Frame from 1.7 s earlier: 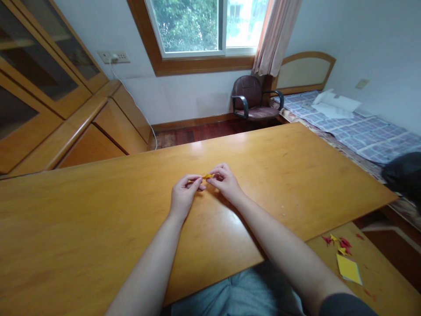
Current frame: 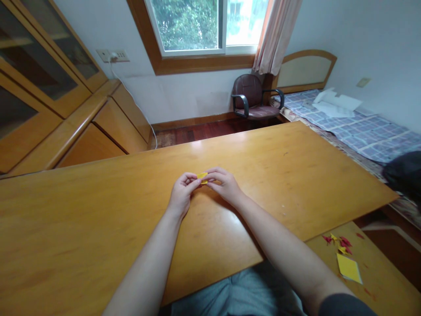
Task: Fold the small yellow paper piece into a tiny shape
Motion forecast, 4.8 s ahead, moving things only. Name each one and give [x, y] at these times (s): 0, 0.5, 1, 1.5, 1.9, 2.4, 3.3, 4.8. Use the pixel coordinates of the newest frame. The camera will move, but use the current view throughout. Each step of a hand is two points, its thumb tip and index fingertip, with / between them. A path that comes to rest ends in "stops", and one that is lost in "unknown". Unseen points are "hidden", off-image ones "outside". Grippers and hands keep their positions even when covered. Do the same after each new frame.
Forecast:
right hand: [207, 182]/[201, 181] [206, 179]/[205, 181] [208, 178]/[207, 179] [208, 178]/[208, 179] [207, 179]/[208, 179] [209, 176]/[209, 176] [208, 177]/[209, 179] [208, 178]/[208, 180]

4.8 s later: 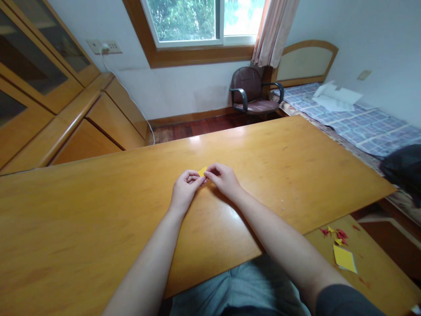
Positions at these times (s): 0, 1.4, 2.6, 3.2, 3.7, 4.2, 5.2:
left hand: [206, 178]/[199, 177] [207, 177]/[204, 181] [206, 176]/[204, 181] [209, 181]/[205, 179] [204, 175]/[203, 178] [198, 173]/[197, 172] [199, 175]/[201, 177]
right hand: [206, 174]/[207, 176] [206, 173]/[208, 166] [207, 172]/[212, 160] [211, 167]/[217, 159] [207, 170]/[211, 160] [204, 173]/[208, 164] [204, 174]/[205, 175]

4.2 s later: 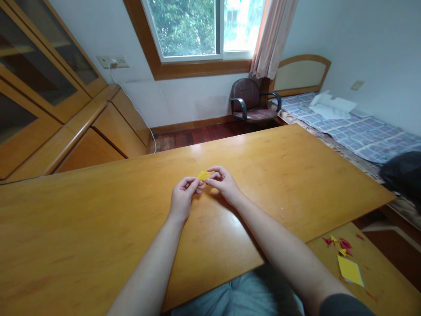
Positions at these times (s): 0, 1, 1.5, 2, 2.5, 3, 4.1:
small yellow folded paper: [204, 176] [203, 178] [203, 178] [203, 180] [203, 178] [201, 180] [202, 186]
right hand: [206, 181]/[209, 172] [205, 182]/[206, 182] [205, 182]/[206, 183] [204, 183]/[207, 183] [206, 179]/[206, 182] [203, 183]/[202, 186] [205, 183]/[200, 183]

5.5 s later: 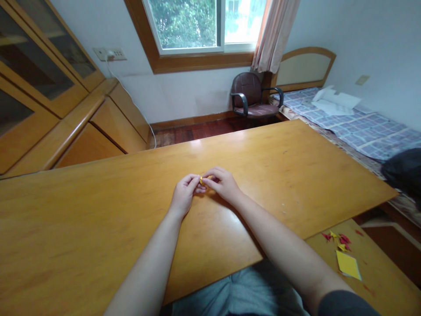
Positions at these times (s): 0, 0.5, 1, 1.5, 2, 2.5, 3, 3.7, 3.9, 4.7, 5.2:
left hand: [201, 177]/[202, 181] [200, 178]/[202, 180] [203, 178]/[201, 178] [205, 180]/[204, 181] [205, 180]/[204, 182] [209, 183]/[207, 186] [207, 181]/[202, 177] [202, 179]/[200, 178] stops
right hand: [203, 180]/[202, 180] [204, 180]/[205, 178] [204, 179]/[205, 175] [207, 176]/[209, 169] [207, 178]/[207, 167] [206, 180]/[207, 170] [206, 179]/[208, 171] [204, 180]/[208, 179] [204, 182]/[205, 177] [205, 182]/[204, 181] [205, 181]/[205, 183]

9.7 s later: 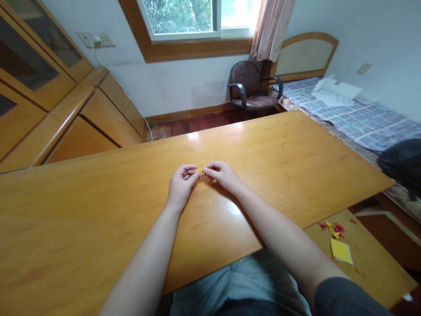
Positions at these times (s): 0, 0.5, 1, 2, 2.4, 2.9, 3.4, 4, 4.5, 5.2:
left hand: [201, 173]/[196, 168] [205, 176]/[202, 174] [200, 172]/[200, 174] [203, 178]/[203, 179] [202, 174]/[201, 178] [204, 175]/[202, 178] [203, 175]/[201, 177] [203, 174]/[201, 177] [202, 174]/[200, 176] [199, 173]/[195, 176]

